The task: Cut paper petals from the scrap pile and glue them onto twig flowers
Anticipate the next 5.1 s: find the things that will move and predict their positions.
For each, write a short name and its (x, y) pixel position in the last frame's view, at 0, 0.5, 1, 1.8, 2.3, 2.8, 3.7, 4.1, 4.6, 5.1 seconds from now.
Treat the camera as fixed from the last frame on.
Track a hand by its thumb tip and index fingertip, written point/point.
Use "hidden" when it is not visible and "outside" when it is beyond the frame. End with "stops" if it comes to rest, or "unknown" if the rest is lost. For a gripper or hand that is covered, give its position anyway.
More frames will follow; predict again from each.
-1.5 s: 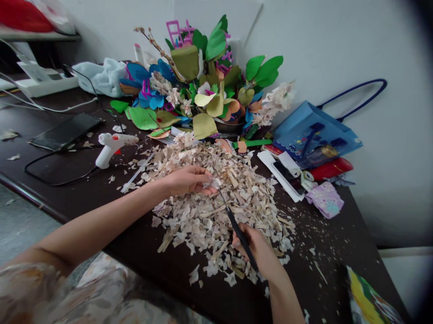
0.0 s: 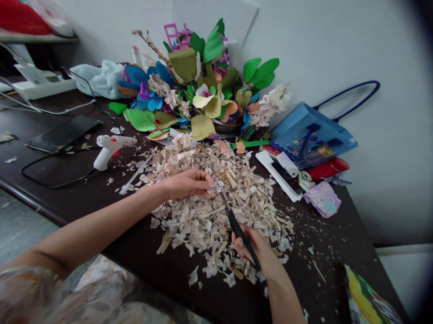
small pale paper petal: (216, 186) (212, 186) (209, 188) (209, 181) (213, 188) (210, 180) (210, 183) (214, 193) (219, 200) (222, 200)
left hand: (217, 187)/(213, 187) (212, 188)/(215, 188) (212, 192)/(207, 194) (212, 178)/(209, 182) (216, 186)/(214, 190) (214, 178)/(212, 182) (214, 180)/(209, 184) (217, 193)/(213, 197) (222, 197)/(217, 201) (224, 203)/(217, 207)
right hand: (234, 235)/(239, 246) (227, 244)/(237, 247) (228, 245)/(234, 246) (237, 232)/(244, 237) (241, 231)/(245, 231) (242, 248)/(243, 246) (241, 238)/(246, 239) (245, 220)/(239, 217) (222, 202)/(222, 206) (226, 195)/(223, 202)

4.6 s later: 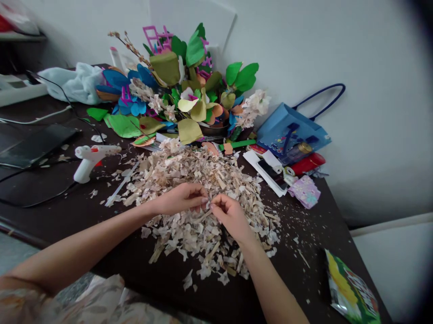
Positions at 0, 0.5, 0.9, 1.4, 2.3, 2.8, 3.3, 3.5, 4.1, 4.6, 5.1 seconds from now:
black-handled scissors: (219, 217) (215, 214) (212, 211) stops
small pale paper petal: (208, 204) (211, 204) (209, 208) (202, 203) (173, 188) (147, 159) (129, 146) (128, 146) (129, 148) (131, 147) (162, 152)
white hot glue gun: (91, 157) (91, 157) (91, 157) (91, 157) (91, 157) (93, 158) (76, 155) (77, 157) (84, 162) (81, 166) (87, 165)
left hand: (210, 201)/(207, 205) (213, 207)/(207, 211) (209, 211)/(206, 215) (201, 205)/(199, 207) (145, 194)/(147, 200) (96, 168)/(90, 167) (77, 169)/(88, 167) (76, 171)/(87, 169) (81, 177)/(91, 170) (79, 179)/(85, 172) (92, 179)/(89, 174)
right hand: (211, 206)/(212, 210) (214, 199)/(212, 205) (211, 205)/(214, 210) (203, 201)/(205, 207) (173, 186)/(178, 191) (147, 160)/(153, 165) (129, 143)/(138, 149) (128, 144)/(137, 149) (129, 147)/(138, 152) (130, 145)/(141, 150) (161, 150)/(171, 160)

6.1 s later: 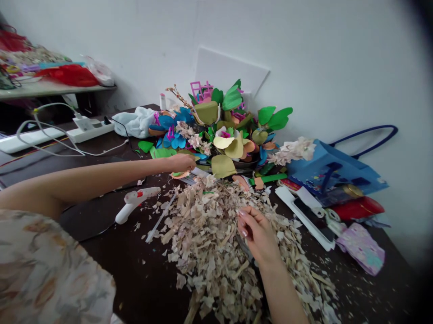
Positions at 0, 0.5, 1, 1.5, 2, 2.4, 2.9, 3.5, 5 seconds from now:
small pale paper petal: (238, 212) (239, 212) (257, 213) (294, 233) (279, 231) (267, 230) (264, 231) (262, 232) hidden
twig with pale paper flowers: (191, 138) (190, 138) (219, 147) (262, 195) (262, 193) (255, 194) (247, 196) stops
left hand: (188, 169)/(189, 172) (189, 168)/(187, 173) (204, 171)/(200, 170) (267, 229)/(254, 228) (269, 232)/(258, 230) (265, 233)/(255, 230) (264, 235)/(253, 230) (261, 235)/(252, 231) (257, 231)/(247, 227)
right hand: (240, 212)/(242, 221) (241, 211)/(242, 220) (260, 213)/(261, 222) (297, 232)/(295, 246) (282, 229)/(284, 247) (274, 228)/(277, 245) (269, 227)/(273, 245) (266, 229)/(270, 245) (266, 228)/(264, 239)

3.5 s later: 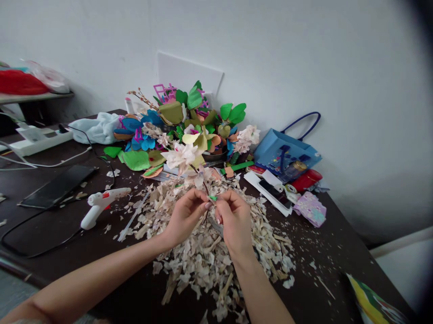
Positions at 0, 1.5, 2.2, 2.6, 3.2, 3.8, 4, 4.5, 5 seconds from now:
twig with pale paper flowers: (201, 178) (199, 177) (199, 177) (199, 177) (199, 176) (198, 175) (198, 175) (202, 172) (211, 174)
right hand: (217, 199)/(220, 210) (214, 196)/(212, 205) (220, 191)/(214, 203) (213, 196)/(214, 205) (217, 192)/(212, 206) (211, 197)/(211, 204) (211, 198)/(209, 202) (220, 191)/(218, 196) (218, 192)/(218, 197)

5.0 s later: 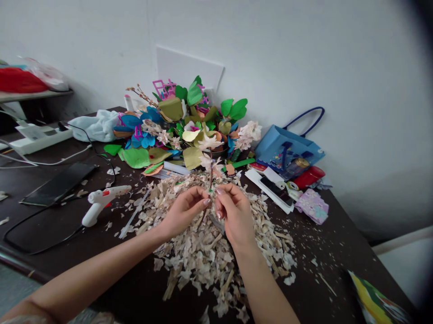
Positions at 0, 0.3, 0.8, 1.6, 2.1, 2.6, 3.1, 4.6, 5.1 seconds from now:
twig with pale paper flowers: (211, 171) (209, 175) (191, 167) (193, 181) (177, 172) (161, 129) (154, 136) hidden (157, 132)
left hand: (211, 201)/(208, 201) (207, 199)/(204, 200) (191, 196)/(187, 197) (194, 206)/(197, 208) (180, 197)/(183, 200) (148, 161)/(149, 161) (152, 162)/(150, 167) unknown
right hand: (218, 189)/(218, 194) (234, 184)/(226, 190) (186, 214)/(185, 204) (200, 213)/(193, 206) (235, 214)/(232, 221) (246, 225)/(248, 220) (251, 224)/(251, 218) stops

